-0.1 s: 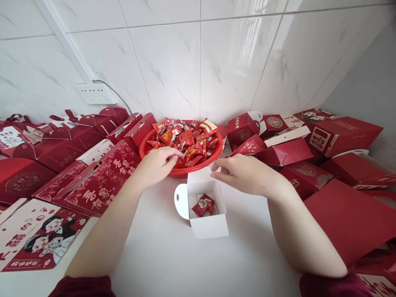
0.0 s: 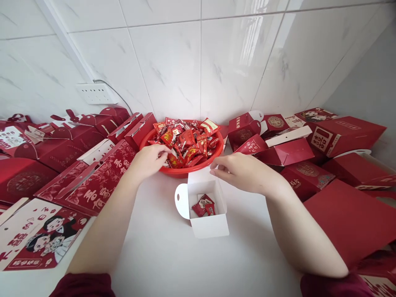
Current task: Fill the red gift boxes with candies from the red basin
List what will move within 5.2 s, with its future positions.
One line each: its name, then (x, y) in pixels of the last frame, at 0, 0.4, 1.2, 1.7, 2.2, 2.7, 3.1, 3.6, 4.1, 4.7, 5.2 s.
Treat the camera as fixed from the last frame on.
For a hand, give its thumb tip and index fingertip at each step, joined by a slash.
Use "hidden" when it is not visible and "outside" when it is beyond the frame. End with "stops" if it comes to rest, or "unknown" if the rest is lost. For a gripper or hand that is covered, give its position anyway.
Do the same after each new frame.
red gift box with white interior and gold emblem: (206, 204) (206, 204) (206, 204) (206, 204) (206, 204) (206, 204) (206, 204) (206, 204) (206, 204) (207, 203) (201, 213)
red candy packet with round white label: hidden hidden hidden hidden (195, 156) (196, 170) (197, 171) (196, 208) (193, 207) hidden hidden
left hand: (167, 154)/(172, 153) (157, 157)/(164, 152) (164, 158)/(169, 154) (162, 148)/(164, 138) (185, 177)/(199, 161) (196, 170)/(194, 172) (191, 174)/(188, 179) (182, 189)/(181, 197) (176, 185)/(181, 193) (203, 241)/(205, 232) (187, 205)/(182, 204)
right hand: (213, 169)/(219, 176) (201, 163)/(206, 170) (198, 162)/(202, 170) (198, 162)/(202, 170) (201, 161)/(198, 156) (199, 177)/(209, 179) (200, 174)/(197, 170) (204, 197)/(193, 196) (220, 167)/(219, 173) (220, 187)/(216, 182) (211, 212)/(197, 195)

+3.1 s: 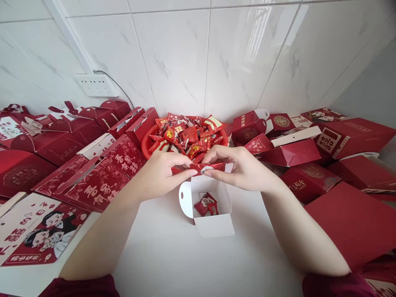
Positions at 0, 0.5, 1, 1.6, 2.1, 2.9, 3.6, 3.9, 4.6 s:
red gift box with white interior and gold emblem: (209, 203) (209, 203) (209, 203) (212, 202) (206, 212) (201, 209) (192, 207) (192, 209) (197, 217)
red candy packet with round white label: (204, 169) (201, 208) (198, 206) hidden hidden hidden hidden hidden hidden
left hand: (197, 172)/(194, 177) (187, 187)/(185, 195) (180, 183)/(185, 191) (208, 241)/(210, 232) (192, 204)/(187, 203) (192, 195)/(194, 181) (176, 183)/(186, 182) (181, 187)/(187, 183) (183, 197)/(192, 190)
right hand: (208, 173)/(204, 168) (209, 196)/(198, 194) (226, 165)/(225, 171) (225, 186)/(220, 181) (218, 212)/(202, 194) (219, 216)/(213, 204) (208, 218)/(198, 212) (207, 223)/(206, 229) (208, 221)/(207, 206)

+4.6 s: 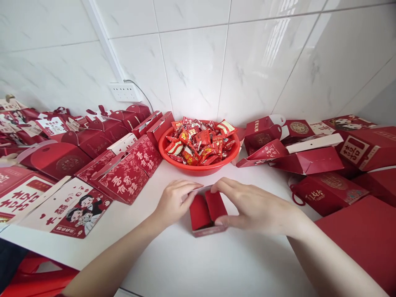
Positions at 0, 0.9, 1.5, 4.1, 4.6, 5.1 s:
red gift box with white interior and gold emblem: (207, 211) (193, 199) (155, 179) (117, 94) (127, 100) (130, 101)
left hand: (195, 191)/(204, 187) (196, 219)/(197, 190) (142, 167)/(148, 157) (119, 86)/(106, 80) (131, 96)/(121, 90) (135, 102)/(120, 94)
right hand: (217, 215)/(217, 201) (202, 189)/(191, 174) (194, 190)/(191, 195) (193, 200)/(185, 195) stops

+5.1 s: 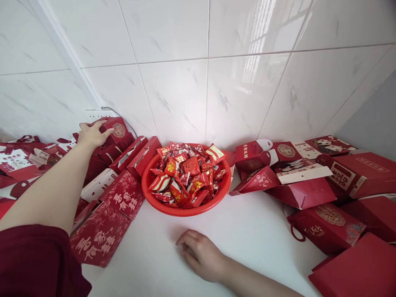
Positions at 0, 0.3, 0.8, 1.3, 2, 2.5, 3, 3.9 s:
red gift box with white interior and gold emblem: (111, 132) (97, 120) (98, 141) stops
red and white gift box with cartoon couple: (303, 172) (303, 172) (303, 172) (303, 172) (299, 170) (315, 166) (250, 251) (222, 259)
left hand: (117, 133)/(100, 125) (102, 120)/(82, 111) (101, 137)/(82, 129) (109, 128)/(76, 105) outside/(258, 278) (226, 280)/(239, 264) (192, 270)/(212, 280) (209, 264)/(208, 271)
right hand: (187, 255)/(177, 249) (187, 256)/(177, 250) (187, 256)/(177, 251) (186, 254)/(177, 246) (328, 181)/(326, 165) (376, 164)/(354, 161) (304, 224)/(291, 223) (230, 275)/(219, 291)

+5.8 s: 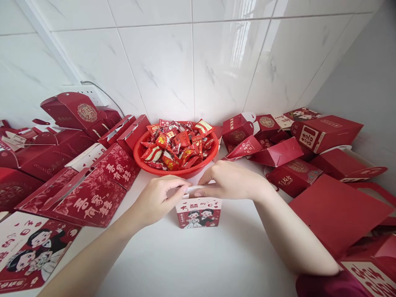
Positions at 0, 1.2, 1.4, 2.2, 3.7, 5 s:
red and white gift box with cartoon couple: (199, 210) (199, 207) (195, 207) (200, 203) stops
dark red candy packet with white print: hidden hidden hidden hidden (207, 150) (208, 201)
left hand: (187, 187)/(190, 192) (179, 187)/(187, 189) (178, 179)/(185, 187) (186, 194)/(190, 193) (185, 190)/(191, 191) (185, 189)/(192, 191)
right hand: (194, 191)/(208, 196) (217, 177)/(228, 175) (211, 173)/(225, 178) (194, 156)/(184, 152) (206, 148)/(209, 156) (210, 175)/(200, 179)

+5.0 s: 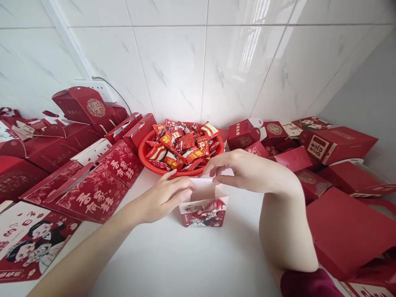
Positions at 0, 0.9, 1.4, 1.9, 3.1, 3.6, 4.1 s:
red and white gift box with cartoon couple: (204, 207) (203, 207) (202, 195) (201, 209) (201, 205) (213, 210) (208, 201)
dark red candy packet with white print: (213, 206) (208, 246) hidden hidden hidden (213, 210) (207, 198)
red and gold candy packet: hidden hidden hidden hidden (191, 136) (234, 157) (243, 156)
left hand: (189, 191)/(196, 194) (189, 190)/(196, 192) (189, 190)/(196, 195) (189, 191)/(197, 195) (189, 192)/(196, 193) (201, 223)/(208, 206) (195, 218)/(203, 196)
right hand: (217, 179)/(207, 183) (192, 264)/(187, 249) (192, 244)/(167, 237) (207, 187)/(206, 197) (189, 139)/(189, 139) (232, 157)/(215, 151) (243, 156)/(226, 149)

